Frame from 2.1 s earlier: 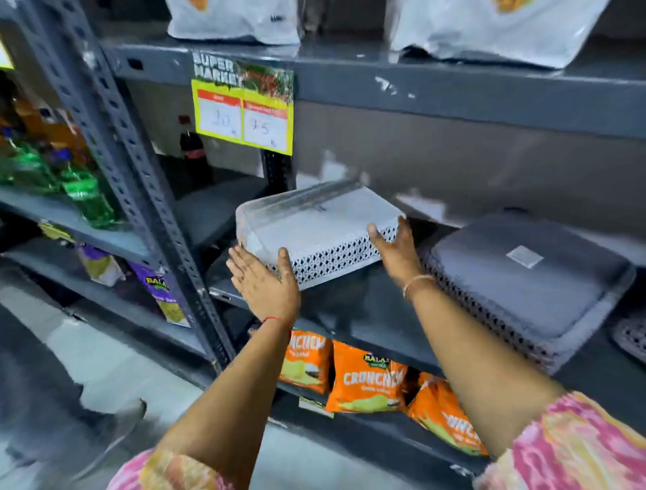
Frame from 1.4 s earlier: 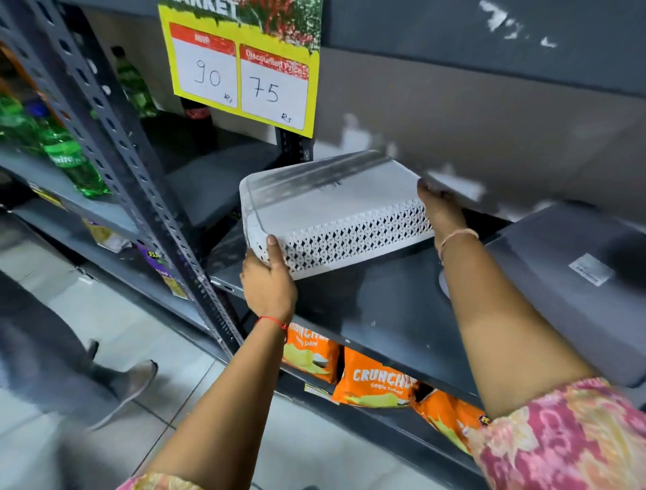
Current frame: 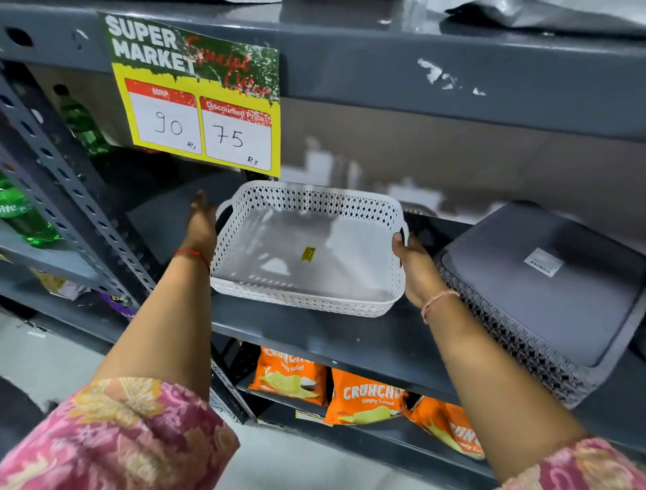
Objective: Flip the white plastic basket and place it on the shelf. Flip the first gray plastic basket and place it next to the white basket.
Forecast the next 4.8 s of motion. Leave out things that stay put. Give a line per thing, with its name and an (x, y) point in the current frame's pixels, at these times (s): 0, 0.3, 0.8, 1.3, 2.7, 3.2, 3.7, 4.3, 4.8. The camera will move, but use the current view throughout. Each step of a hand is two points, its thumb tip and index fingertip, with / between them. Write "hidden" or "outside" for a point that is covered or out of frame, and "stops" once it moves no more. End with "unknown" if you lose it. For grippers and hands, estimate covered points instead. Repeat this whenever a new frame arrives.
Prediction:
gray plastic basket: (543, 288) (543, 288) (543, 288) (520, 288) (540, 234) (538, 222) (504, 283) (508, 284) (480, 278)
right hand: (389, 234)/(393, 225) (387, 239)/(395, 226) (425, 254)/(436, 226) (594, 273)/(598, 249) outside outside outside/(627, 276) outside outside

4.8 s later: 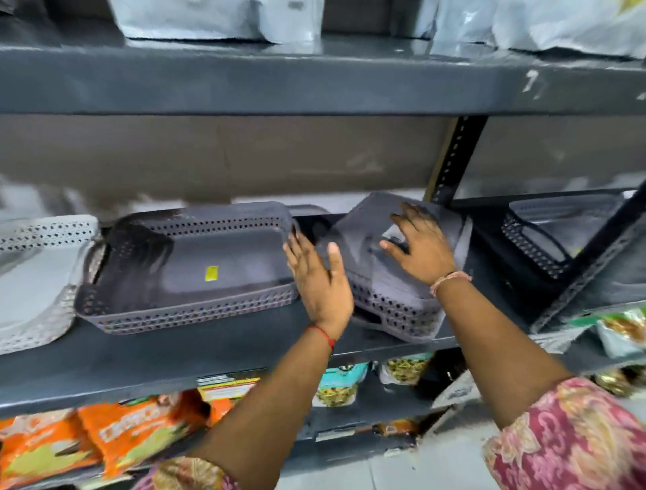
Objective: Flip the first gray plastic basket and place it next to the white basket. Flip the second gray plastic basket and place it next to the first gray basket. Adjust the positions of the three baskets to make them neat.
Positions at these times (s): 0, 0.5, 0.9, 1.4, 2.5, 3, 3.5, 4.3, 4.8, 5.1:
white plastic basket: (35, 278) (35, 278) (35, 278) (35, 278) (35, 278) (35, 278) (35, 278) outside stops
gray plastic basket: (197, 266) (197, 266) (197, 266) (197, 266) (197, 266) (197, 266) (197, 266) (219, 266) stops
gray plastic basket: (396, 263) (401, 251) (400, 249) (440, 199) (419, 243) (426, 241) (428, 241) (400, 243) stops
left hand: (330, 236)/(296, 231) (395, 276)/(338, 259) (373, 267)/(333, 246) (321, 186)/(358, 184) (326, 199)/(348, 207) (369, 232)/(347, 216) (285, 240)/(256, 225) (96, 270)/(95, 270) (110, 291)/(95, 255) (112, 286)/(108, 250)
right hand: (381, 242)/(391, 218) (461, 216)/(478, 217) (481, 217)/(480, 222) (564, 156)/(545, 165) (477, 200)/(471, 212) (418, 226)/(435, 197) (335, 230)/(349, 219) (297, 249)/(306, 240) (309, 262)/(311, 245) (309, 260)/(308, 243)

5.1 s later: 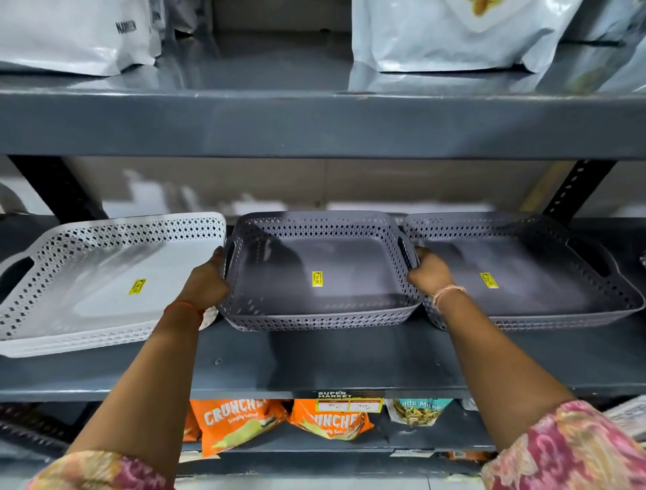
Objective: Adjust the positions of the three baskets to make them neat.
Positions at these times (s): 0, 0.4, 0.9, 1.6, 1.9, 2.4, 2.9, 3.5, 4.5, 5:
white plastic basket: (113, 281) (110, 285) (125, 261) (125, 258) (124, 258) (125, 258) (106, 287) (81, 336) (62, 343) (56, 346)
gray plastic basket: (318, 271) (319, 271) (320, 259) (320, 255) (320, 255) (321, 257) (324, 275) (326, 302) stops
gray plastic basket: (515, 271) (519, 273) (514, 264) (507, 254) (506, 254) (505, 257) (522, 280) (549, 309) (553, 316) (554, 317)
left hand: (229, 287)/(223, 250) (226, 303)/(219, 297) (229, 281)/(226, 270) (230, 276)/(227, 266) (228, 269)/(223, 265) (232, 271)/(231, 264) (226, 293)/(223, 289) (220, 325)/(220, 316) (221, 333)/(218, 314) (218, 331)/(217, 315)
right hand: (414, 278)/(410, 259) (422, 297)/(428, 282) (420, 278)/(418, 265) (408, 275)/(412, 266) (411, 268)/(416, 269) (410, 269)/(414, 265) (420, 292)/(423, 282) (434, 324)/(438, 305) (434, 351)/(445, 302) (432, 355)/(442, 305)

